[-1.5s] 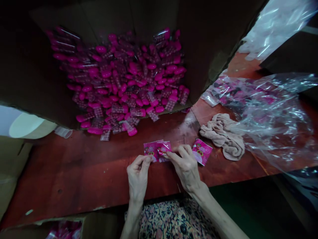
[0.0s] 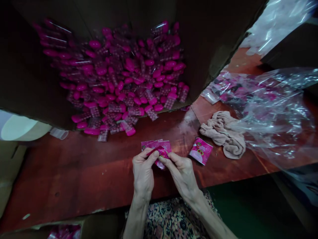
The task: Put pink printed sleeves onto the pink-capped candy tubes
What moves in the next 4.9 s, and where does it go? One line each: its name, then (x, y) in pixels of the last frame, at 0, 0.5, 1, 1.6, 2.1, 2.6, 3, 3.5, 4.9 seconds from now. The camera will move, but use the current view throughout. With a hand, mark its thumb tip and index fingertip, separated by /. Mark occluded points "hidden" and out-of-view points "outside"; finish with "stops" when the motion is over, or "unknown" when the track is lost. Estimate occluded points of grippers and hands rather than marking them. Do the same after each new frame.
pink printed sleeve: (160, 157) (145, 153) (122, 158) (119, 152) (127, 148) (133, 142) (137, 144) (137, 144) (143, 147)
pink-capped candy tube: (128, 127) (128, 127) (120, 126) (140, 152) (137, 163) (141, 158) (144, 159) (144, 158) (148, 161)
left hand: (159, 151)/(158, 150) (139, 149)/(139, 147) (111, 150)/(111, 152) (109, 148)/(111, 149) (120, 146)/(123, 148) (133, 146)/(134, 147) (137, 147)/(139, 145) (138, 147)/(142, 147) (144, 150)/(149, 151)
right hand: (161, 157)/(161, 166) (150, 153)/(151, 165) (130, 132)/(119, 128) (139, 152)/(142, 156) (137, 159)/(137, 165) (142, 158)/(139, 157) (145, 159)/(142, 164) (144, 159)/(141, 165) (148, 159)/(147, 163)

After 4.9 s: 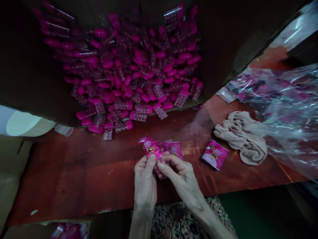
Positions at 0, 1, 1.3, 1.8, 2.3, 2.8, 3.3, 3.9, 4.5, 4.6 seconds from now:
pink printed sleeve: (150, 147) (146, 158) (145, 164) (143, 154) (148, 150) (148, 149) (146, 148) (141, 151) (137, 151) (136, 150)
pink-capped candy tube: (159, 165) (159, 170) (161, 174) (159, 169) (162, 166) (164, 164) (161, 164) (157, 164) (152, 165) (151, 165)
left hand: (155, 153)/(160, 153) (136, 154)/(138, 153) (133, 161)/(134, 165) (148, 159)/(149, 157) (152, 159)/(153, 157) (154, 158)/(160, 159) (153, 159)/(158, 159) (144, 158)/(156, 155) (137, 154)/(150, 152) (138, 152)/(150, 152)
right hand: (159, 162)/(157, 167) (161, 166)/(153, 157) (161, 168)/(152, 161) (160, 167)/(157, 154) (159, 168)/(162, 165) (160, 167)/(163, 160) (159, 170)/(156, 167) (156, 171)/(153, 171) (154, 170)/(152, 172) (153, 171)/(151, 172)

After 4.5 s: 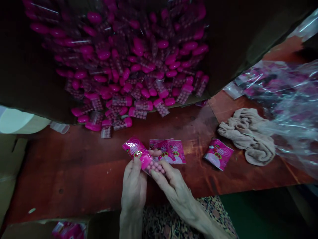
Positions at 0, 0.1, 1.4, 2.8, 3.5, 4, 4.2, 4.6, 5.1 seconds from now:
pink printed sleeve: (136, 151) (135, 150) (138, 155) (150, 155) (151, 154) (156, 156) (153, 157) (138, 153) (147, 141)
pink-capped candy tube: (153, 165) (152, 165) (154, 166) (170, 151) (170, 151) (170, 151) (170, 151) (171, 152) (162, 176)
left hand: (136, 155)/(151, 152) (137, 153)/(151, 152) (136, 152)/(144, 151) (145, 152)/(150, 152) (146, 151)/(153, 150) (153, 153)/(156, 154) (149, 153)/(153, 155) (134, 151)/(138, 153) (145, 137)/(146, 143)
right hand: (154, 171)/(152, 173) (153, 172)/(151, 173) (156, 171)/(157, 177) (167, 163)/(167, 151) (165, 163)/(163, 154) (173, 159)/(166, 155) (171, 161)/(163, 154) (178, 154)/(178, 149) (167, 181)/(164, 174)

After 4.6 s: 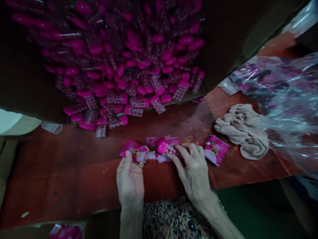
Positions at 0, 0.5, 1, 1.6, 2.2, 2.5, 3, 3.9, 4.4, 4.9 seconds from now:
pink printed sleeve: (135, 151) (143, 139) (143, 151) (151, 145) (151, 140) (155, 139) (157, 140) (158, 144) (154, 151) (156, 164)
pink-capped candy tube: (167, 149) (159, 174) (155, 192) (173, 150) (169, 151) (170, 150) (170, 152) (175, 158) (175, 165) (178, 181)
left hand: (130, 150)/(134, 151) (140, 135)/(142, 141) (137, 147)/(142, 148) (145, 144)/(151, 141) (159, 143)/(160, 142) (162, 142)/(166, 140) (161, 140)/(172, 141) (167, 149)/(179, 146) (166, 153)/(176, 150) (173, 173)/(180, 166)
right hand: (175, 150)/(175, 146) (163, 178)/(160, 172) (164, 192)/(155, 186) (176, 158)/(175, 152) (173, 157)/(172, 152) (172, 155)/(171, 152) (173, 159)/(170, 153) (177, 160)/(172, 156) (176, 169)/(172, 158) (177, 187)/(168, 183)

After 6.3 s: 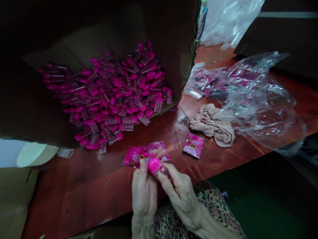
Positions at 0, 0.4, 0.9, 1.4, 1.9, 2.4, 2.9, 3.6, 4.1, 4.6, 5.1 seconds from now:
pink printed sleeve: (136, 157) (145, 153) (147, 151) (146, 153) (144, 154) (147, 151) (146, 147) (146, 148) (142, 150) (146, 151) (140, 154)
left hand: (142, 157)/(156, 153) (151, 157)/(164, 155) (151, 156)/(161, 153) (155, 161)/(152, 156) (156, 159)/(160, 157) (155, 158)/(164, 160) (149, 155)/(159, 151) (147, 156)/(157, 155) (140, 156)/(153, 152) (149, 160)/(157, 156) (143, 158)/(152, 155)
right hand: (161, 172)/(156, 169) (161, 172)/(157, 168) (160, 166)/(159, 171) (158, 170)/(155, 171) (156, 172)/(154, 176) (158, 170)/(153, 164) (155, 172)/(151, 165) (156, 171)/(153, 172) (152, 168)/(153, 177) (157, 171)/(153, 172) (153, 173)/(150, 176)

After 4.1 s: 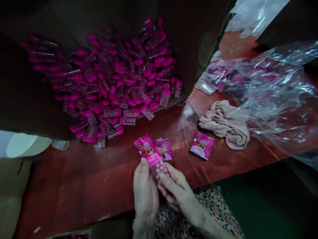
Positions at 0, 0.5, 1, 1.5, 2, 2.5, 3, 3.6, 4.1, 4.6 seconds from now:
pink printed sleeve: (147, 149) (151, 150) (144, 153) (142, 154) (148, 152) (151, 149) (149, 153) (138, 148) (137, 150) (142, 154)
pink-capped candy tube: (158, 168) (162, 169) (158, 171) (157, 170) (159, 172) (158, 169) (152, 175) (146, 166) (154, 162) (158, 169)
left hand: (145, 156)/(159, 152) (154, 161)/(163, 156) (148, 158)/(158, 155) (147, 161)/(161, 159) (154, 165)/(156, 160) (153, 163)/(159, 166) (145, 164)/(152, 174) (137, 158)/(144, 162) (145, 159)/(147, 156) (152, 158)/(162, 158)
right hand: (159, 171)/(158, 179) (163, 174)/(157, 174) (159, 176)/(154, 177) (156, 176)/(150, 173) (163, 161)/(159, 158) (166, 159)/(160, 162) (162, 165)/(161, 179) (157, 171)/(154, 171) (157, 170)/(153, 165) (161, 175)/(155, 167)

